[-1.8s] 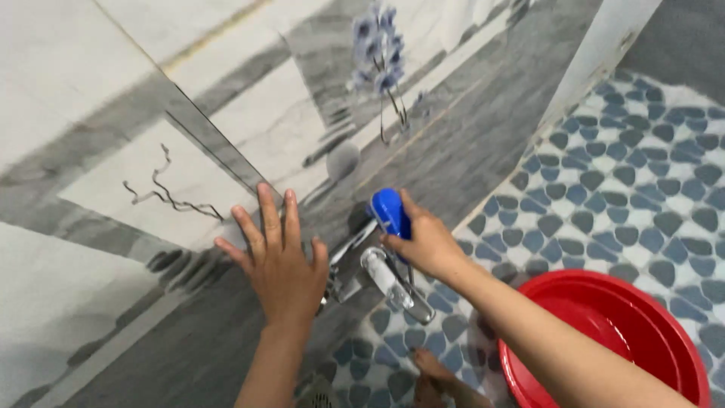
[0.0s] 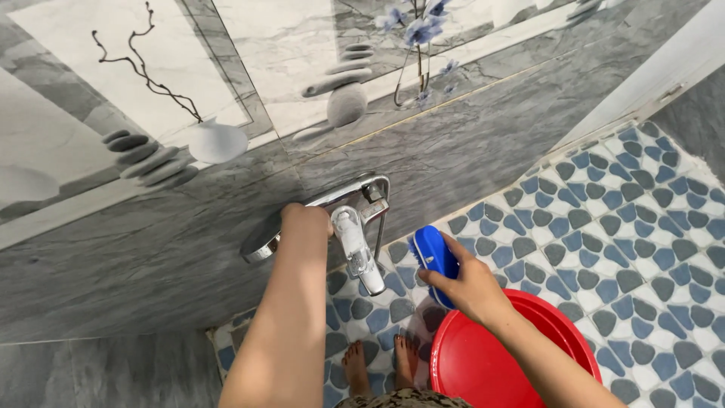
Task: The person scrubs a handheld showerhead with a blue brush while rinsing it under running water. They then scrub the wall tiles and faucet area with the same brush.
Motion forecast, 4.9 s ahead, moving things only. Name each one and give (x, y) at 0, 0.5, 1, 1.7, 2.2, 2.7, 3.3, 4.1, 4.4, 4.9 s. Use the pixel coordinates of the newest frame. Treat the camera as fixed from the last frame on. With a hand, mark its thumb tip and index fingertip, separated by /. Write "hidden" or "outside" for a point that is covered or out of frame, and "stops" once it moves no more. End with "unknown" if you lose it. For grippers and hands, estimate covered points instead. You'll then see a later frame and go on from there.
blue scrub brush: (434, 261) (457, 267) (500, 268) (466, 248) (390, 330) (499, 380) outside outside outside outside
chrome handheld showerhead: (272, 232) (265, 221) (338, 196) (433, 288) outside outside (480, 399) outside outside outside
left hand: (321, 231)/(317, 233) (277, 198)/(298, 218) (344, 193)/(353, 199) (429, 278)/(421, 292) (376, 395)/(366, 368) outside (416, 357)/(431, 341) (307, 335)/(347, 305) (291, 348)/(339, 320) (244, 366)/(288, 399)
right hand: (419, 275)/(441, 237) (440, 277)/(465, 244) (486, 275)/(512, 247) (458, 279)/(471, 210) (383, 359)/(395, 298) outside/(511, 353) outside/(472, 374) outside outside outside

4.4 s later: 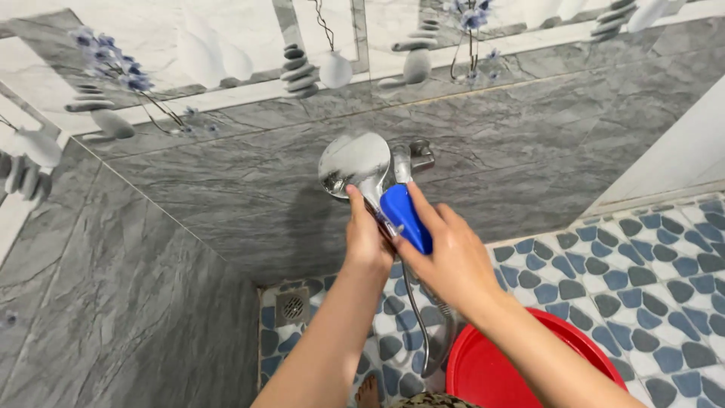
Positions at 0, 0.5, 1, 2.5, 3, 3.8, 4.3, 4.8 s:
blue scrub brush: (406, 218) (381, 217) (384, 217) (327, 225) (331, 210) (338, 197) (363, 210) (386, 218)
chrome handheld showerhead: (357, 169) (318, 147) (275, 135) (137, 104) (152, 81) (185, 157) (187, 171) (183, 153)
left hand: (349, 182)/(382, 192) (327, 161)/(346, 186) (290, 146)/(313, 170) (195, 147)/(199, 155) (175, 120)/(220, 120) (266, 140)/(249, 154) (259, 151)/(257, 172) (250, 135)/(252, 152)
right hand: (398, 246)/(412, 188) (372, 241)/(389, 184) (370, 234)/(390, 184) (307, 231)/(319, 200) (310, 209)/(334, 180) (319, 201)/(357, 169) (348, 214)/(382, 185) (368, 219)/(405, 193)

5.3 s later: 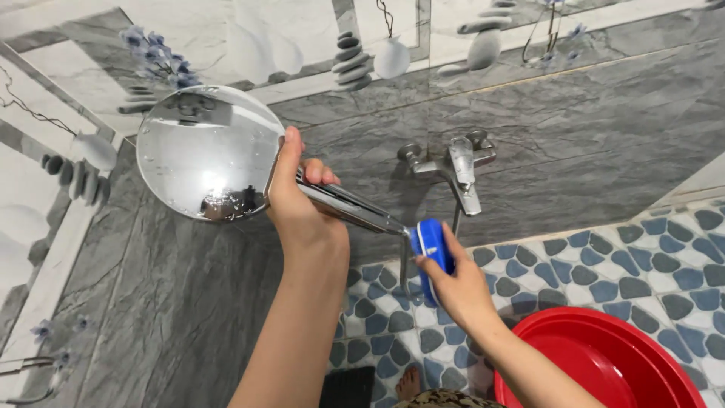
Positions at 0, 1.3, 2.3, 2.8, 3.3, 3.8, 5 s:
blue scrub brush: (432, 256) (470, 132) (493, 161) (504, 148) (500, 147) (508, 147) (483, 142)
chrome handheld showerhead: (217, 156) (408, 130) (427, 133) (412, 131) (428, 136) (417, 137) (399, 137)
left hand: (287, 130)/(296, 150) (439, 162)/(434, 162) (452, 163)/(451, 164) (429, 162)/(430, 168) (443, 172)/(439, 172) (434, 171)/(434, 169) (416, 170)/(416, 169)
right hand: (414, 258)/(438, 224) (467, 147)/(463, 119) (488, 170)/(491, 142) (494, 161)/(503, 137) (493, 155)/(505, 134) (497, 156)/(508, 136) (479, 158)/(483, 130)

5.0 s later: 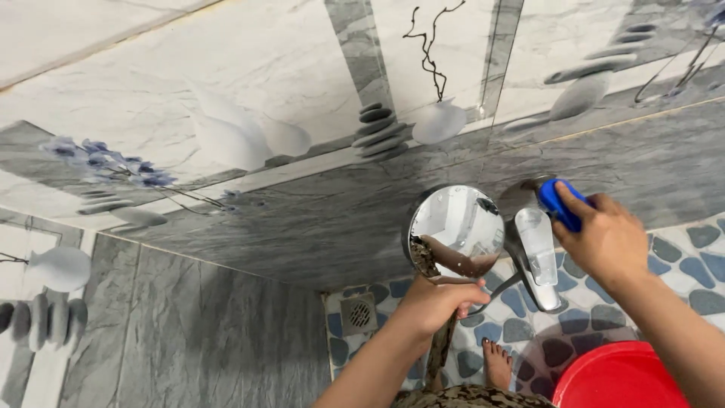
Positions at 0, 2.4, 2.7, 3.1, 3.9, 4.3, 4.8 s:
blue scrub brush: (561, 204) hidden outside outside (585, 304) (581, 305) (548, 318)
chrome handheld showerhead: (455, 237) outside outside outside (500, 235) (522, 235) (507, 229)
left hand: (487, 296)/(484, 287) outside/(694, 356) outside/(709, 367) outside (521, 302)/(524, 297) (534, 298)/(529, 294) (529, 291)/(526, 285)

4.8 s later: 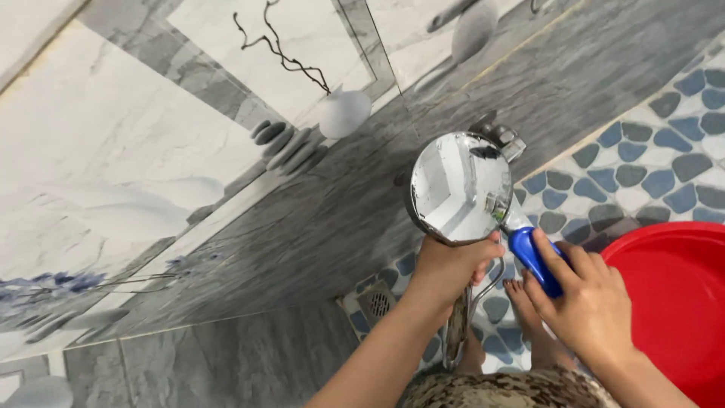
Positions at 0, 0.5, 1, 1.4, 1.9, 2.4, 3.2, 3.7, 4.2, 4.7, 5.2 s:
blue scrub brush: (536, 260) (552, 244) (542, 254) (551, 272) (549, 245) (556, 251) (565, 233) (556, 234) (558, 237) (540, 202) (536, 194)
chrome handheld showerhead: (460, 192) (449, 199) (449, 201) (445, 198) (436, 206) (436, 203) (449, 196) (456, 195) (448, 196) stops
left hand: (500, 247)/(498, 240) (489, 254)/(478, 261) (488, 255)/(476, 264) (488, 253)/(464, 271) (478, 257)/(455, 282) (481, 253)/(461, 275) (495, 241)/(484, 255) (500, 242)/(497, 246) (495, 243)/(494, 246) (494, 250)/(468, 269) (494, 250)/(474, 270)
right hand: (532, 276)/(543, 228) (538, 266)/(550, 217) (535, 272)/(543, 224) (549, 295)/(550, 237) (551, 267)/(541, 216) (563, 269)/(554, 219) (559, 252)/(567, 210) (548, 249)/(566, 210) (548, 248)/(564, 210) (533, 214)/(542, 183) (533, 212)/(530, 178)

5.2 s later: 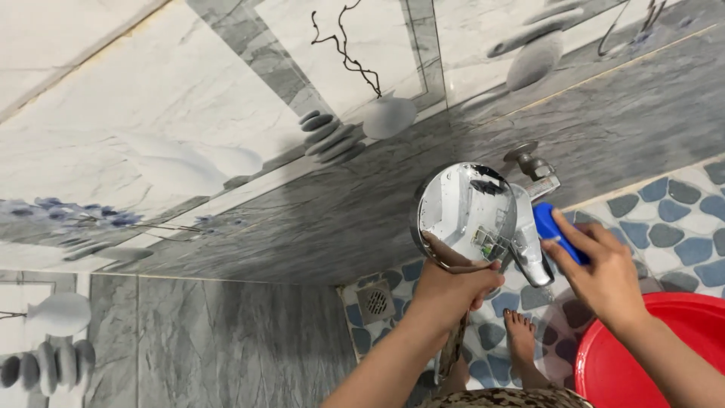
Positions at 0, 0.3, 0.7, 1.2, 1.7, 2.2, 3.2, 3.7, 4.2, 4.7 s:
blue scrub brush: (557, 232) (556, 224) (556, 230) (552, 227) (561, 251) (556, 240) (583, 181) (565, 210) (547, 216) (563, 210)
chrome handheld showerhead: (466, 220) (463, 221) (461, 219) (476, 220) (513, 211) (481, 198) (423, 240) (469, 242) (474, 232) (485, 230)
left hand: (502, 277)/(478, 291) (498, 278)/(474, 293) (500, 275)/(471, 292) (513, 276)/(504, 281) (545, 271)/(534, 274) (530, 245)/(519, 268) (477, 277)/(470, 303) (515, 289)/(510, 281) (519, 281)/(498, 280) (531, 284)/(526, 275)
right hand: (550, 249)/(554, 215) (548, 237)/(553, 207) (548, 242)/(555, 211) (547, 241)/(554, 208) (552, 252)/(555, 224) (548, 252)/(552, 220) (568, 196)/(579, 164) (547, 228)/(573, 189) (537, 232)/(563, 202) (544, 226)/(571, 208)

